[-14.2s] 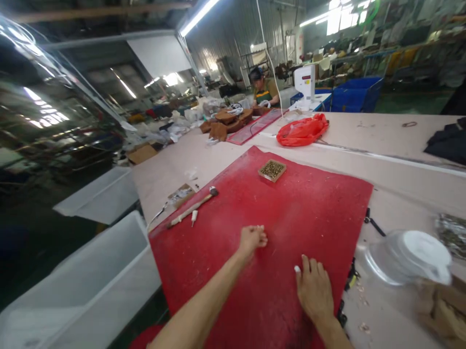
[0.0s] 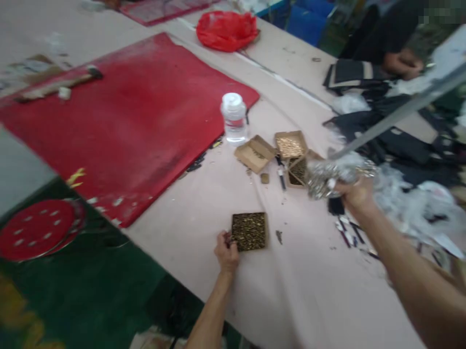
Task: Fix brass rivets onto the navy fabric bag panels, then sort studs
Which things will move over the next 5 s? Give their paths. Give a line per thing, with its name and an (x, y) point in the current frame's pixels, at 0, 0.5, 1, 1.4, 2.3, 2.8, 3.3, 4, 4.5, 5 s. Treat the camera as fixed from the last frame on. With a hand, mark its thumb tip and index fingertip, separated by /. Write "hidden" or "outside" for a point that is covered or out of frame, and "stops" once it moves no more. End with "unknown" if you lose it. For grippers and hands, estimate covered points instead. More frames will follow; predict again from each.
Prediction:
shallow cardboard stud box: (248, 232) (289, 269) (350, 326) outside outside outside (386, 337) (411, 347) (421, 338) (411, 321)
shallow cardboard tray: hidden outside outside (443, 327) (435, 335) stops
clear bag of silver studs: hidden (394, 332) (418, 347) stops

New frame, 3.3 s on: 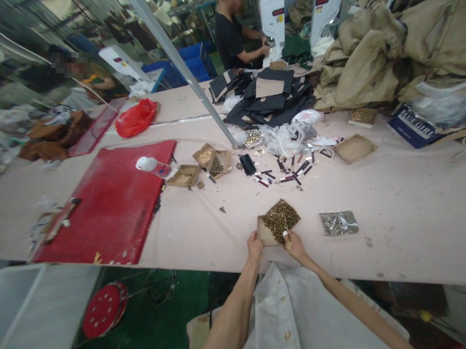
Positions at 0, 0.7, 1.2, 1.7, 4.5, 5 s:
shallow cardboard stud box: (272, 230) (275, 225) (284, 218) (284, 213) (327, 184) (327, 184)
clear bag of silver studs: (339, 223) (339, 223) (339, 223) (339, 223) (326, 230) (322, 236)
left hand: (266, 239)/(263, 230) (274, 212)/(270, 216) (288, 202)/(277, 203) (296, 207)/(274, 197) (308, 234)/(304, 229) (314, 234)/(318, 227)
right hand: (284, 235)/(285, 237) (286, 228)/(285, 235) (289, 226)/(285, 230) (293, 223)/(288, 228) (342, 232)/(339, 224) (337, 238)/(332, 235)

